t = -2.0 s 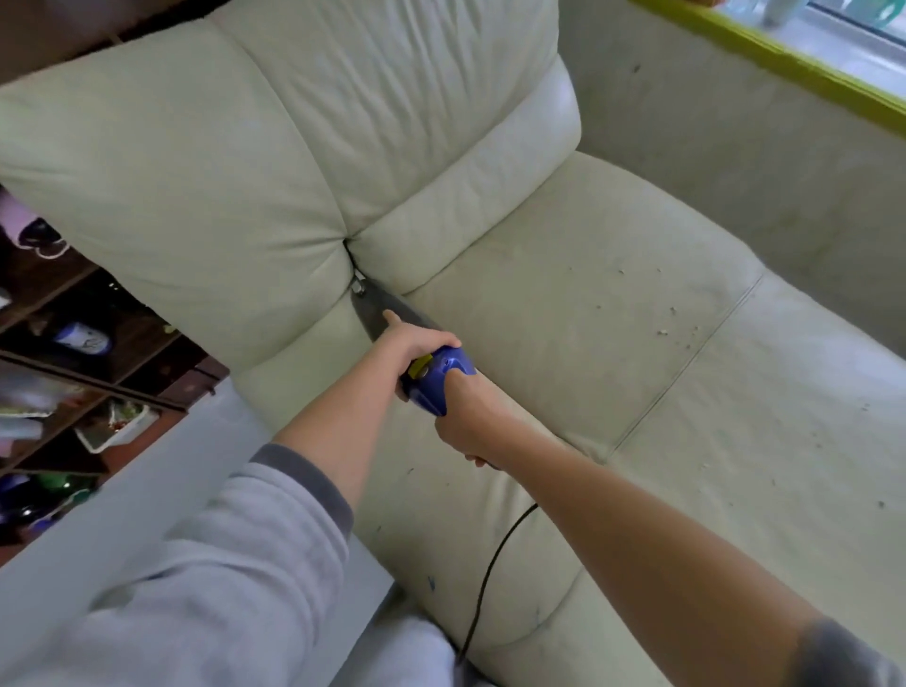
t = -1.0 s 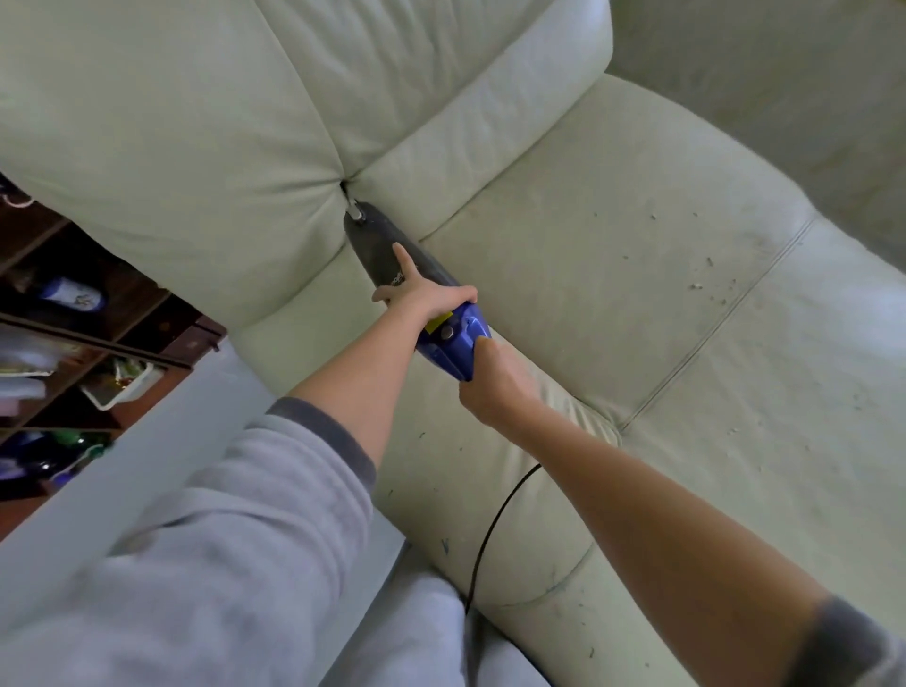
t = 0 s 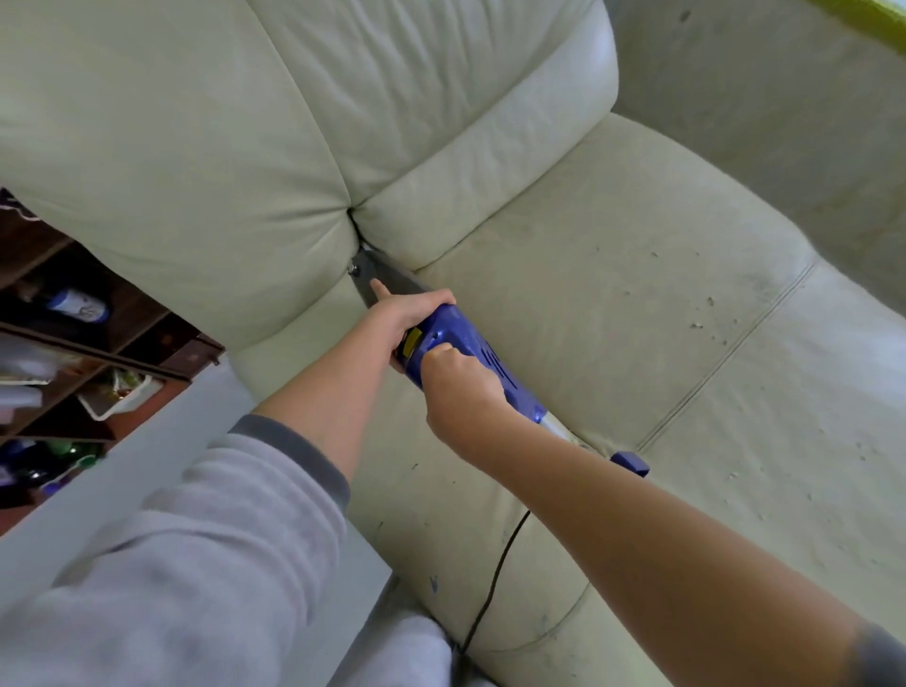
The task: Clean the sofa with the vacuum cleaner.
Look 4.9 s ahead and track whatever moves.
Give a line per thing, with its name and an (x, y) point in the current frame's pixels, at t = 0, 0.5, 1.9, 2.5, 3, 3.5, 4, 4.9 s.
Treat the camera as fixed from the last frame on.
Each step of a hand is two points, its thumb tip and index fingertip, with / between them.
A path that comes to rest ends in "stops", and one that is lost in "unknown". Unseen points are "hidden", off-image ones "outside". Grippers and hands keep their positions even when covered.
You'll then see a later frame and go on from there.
blue corded stick vacuum cleaner: (443, 337) (457, 358) (462, 396) (449, 380) (464, 364) (454, 335) (457, 361) (461, 349)
left hand: (457, 303)/(372, 287) (469, 313)/(384, 289) (443, 386)/(441, 406) (422, 349)/(416, 351) (444, 354)/(439, 352) (432, 329)/(430, 323) (433, 345)/(431, 341) (438, 338)/(432, 326)
right hand: (446, 390)/(443, 356) (480, 415)/(478, 408) (553, 490)/(536, 480) (540, 467)/(528, 452) (563, 460)/(550, 450) (550, 424)/(537, 411) (558, 461)/(542, 447) (559, 444)/(547, 434)

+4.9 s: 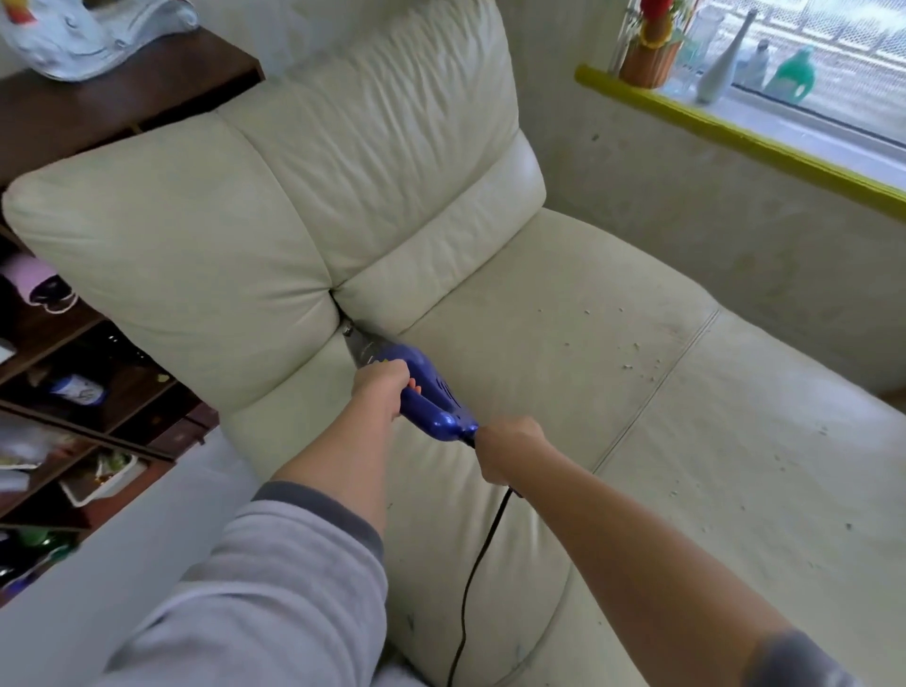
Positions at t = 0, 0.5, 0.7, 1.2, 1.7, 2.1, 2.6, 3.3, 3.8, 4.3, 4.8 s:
blue corded stick vacuum cleaner: (419, 384) (419, 373) (425, 366) (405, 346) (405, 357) (416, 381) (425, 386) (482, 353) (507, 357) (560, 399) (609, 440)
left hand: (401, 378)/(397, 371) (404, 366)/(407, 364) (412, 359)/(417, 358) (393, 341)/(398, 342) (391, 349)/(395, 350) (399, 364)/(405, 366) (410, 366)/(417, 371) (483, 323)/(459, 307) (497, 316)/(502, 312) (551, 349)/(557, 349) (588, 373)/(609, 385)
right hand: (498, 450)/(492, 447) (497, 434)/(487, 436) (505, 427)/(493, 434) (472, 392)/(468, 393) (474, 403)/(468, 402) (491, 443)/(489, 439) (496, 449)/(490, 440) (561, 407)/(557, 407) (587, 412)/(582, 407) (665, 458)/(654, 456) (726, 508)/(720, 503)

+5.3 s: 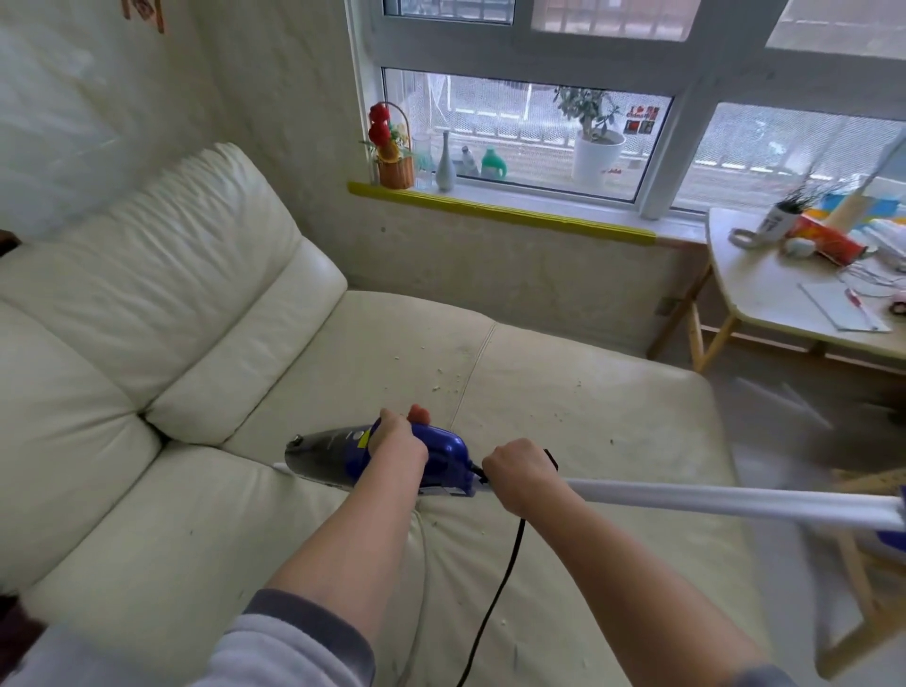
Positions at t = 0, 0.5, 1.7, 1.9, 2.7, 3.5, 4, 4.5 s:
blue corded stick vacuum cleaner: (411, 459) (411, 449) (574, 504) (590, 509) (505, 491) (420, 420) (337, 427) (317, 416)
left hand: (387, 410)/(405, 415) (404, 410)/(419, 409) (560, 457)/(587, 462) (574, 458)/(600, 465) (484, 454)/(510, 456) (419, 378)/(439, 385) (326, 398)/(345, 394) (311, 387)/(323, 385)
right hand: (501, 469)/(501, 469) (509, 465)/(507, 463) (688, 517)/(679, 512) (709, 521)/(699, 516) (606, 501)/(598, 500) (519, 446)/(516, 449) (427, 436)/(426, 437) (400, 427)/(400, 430)

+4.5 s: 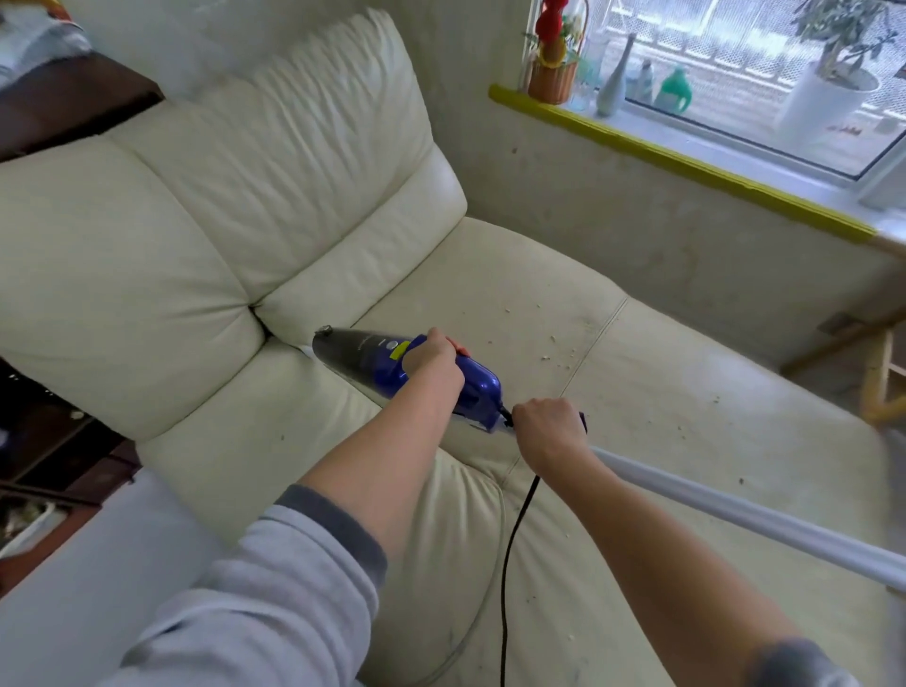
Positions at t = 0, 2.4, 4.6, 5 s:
blue corded stick vacuum cleaner: (439, 381) (457, 390) (551, 437) (505, 428)
left hand: (437, 345)/(455, 350) (449, 369)/(466, 360) unknown
right hand: (530, 421)/(526, 422) (535, 429)/(527, 432) (654, 477)/(641, 475) (592, 465)/(583, 468)

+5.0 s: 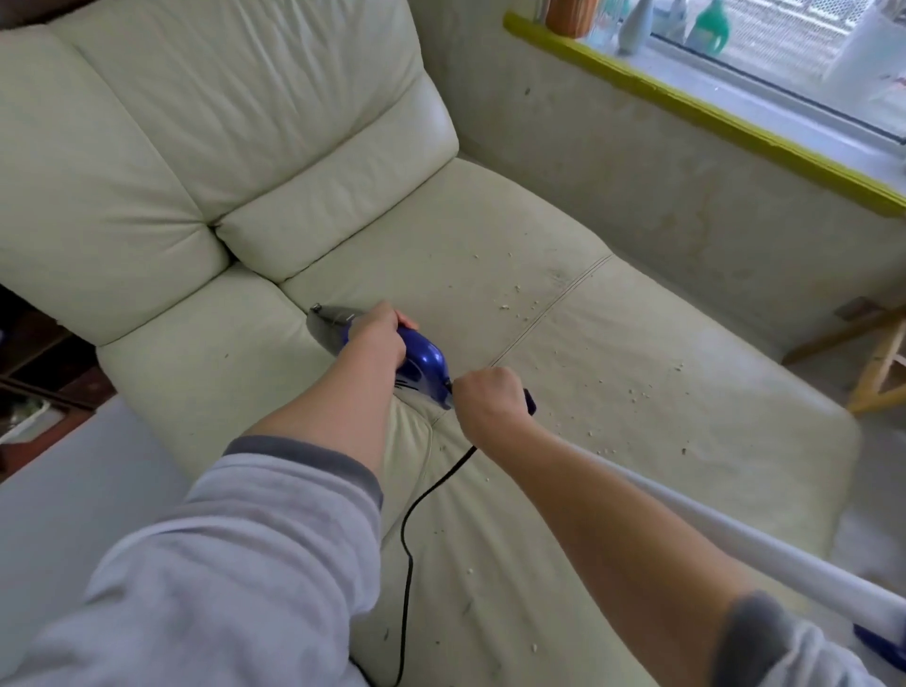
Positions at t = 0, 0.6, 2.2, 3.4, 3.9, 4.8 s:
blue corded stick vacuum cleaner: (401, 356) (378, 337) (521, 433) (436, 361) (412, 368) (409, 363)
left hand: (397, 334)/(406, 330) (380, 314)/(389, 312) (511, 382)/(530, 367) (431, 340)/(462, 330) (410, 340)/(425, 342) (408, 334)/(428, 333)
right hand: (483, 401)/(477, 404) (453, 393)/(442, 397) (640, 495)/(632, 486) (518, 409)/(503, 410) (491, 420)/(478, 424) (499, 412)/(495, 417)

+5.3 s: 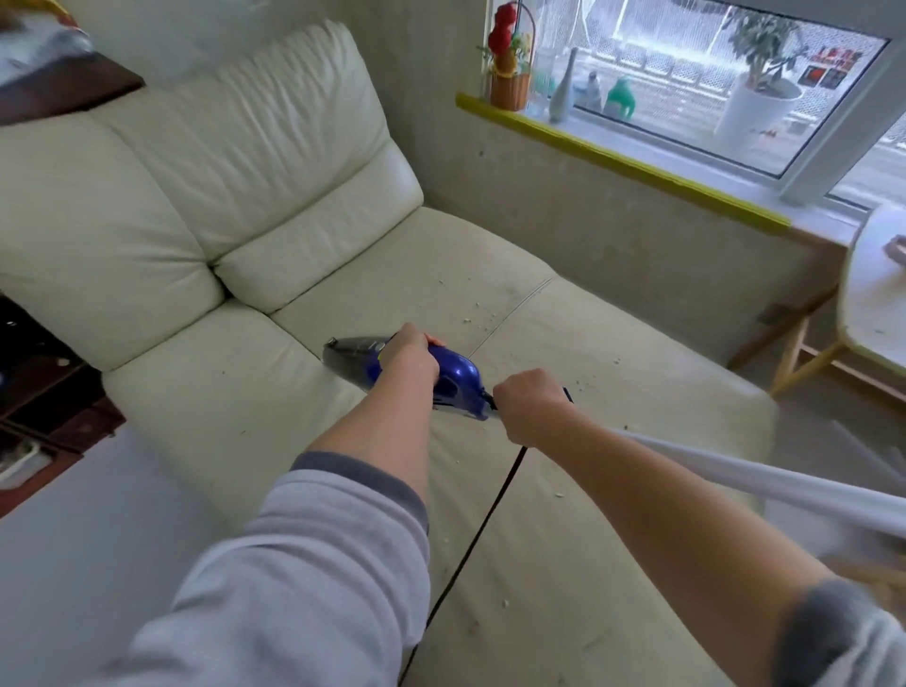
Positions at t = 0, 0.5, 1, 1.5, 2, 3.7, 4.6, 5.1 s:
blue corded stick vacuum cleaner: (429, 377) (500, 415) (471, 404) (405, 382) (377, 362) (321, 312) (375, 368) (427, 397)
left hand: (422, 350)/(439, 344) (487, 380)/(503, 368) (470, 376)/(494, 372) (401, 365)/(417, 352) (375, 351)/(388, 336) (325, 296)/(333, 291) unknown
right hand: (519, 408)/(516, 411) (601, 449)/(599, 448) (561, 441)/(556, 442) (482, 428)/(467, 430) (449, 408)/(434, 411) (382, 347)/(378, 350) (448, 413)/(442, 412) (507, 450)/(500, 446)

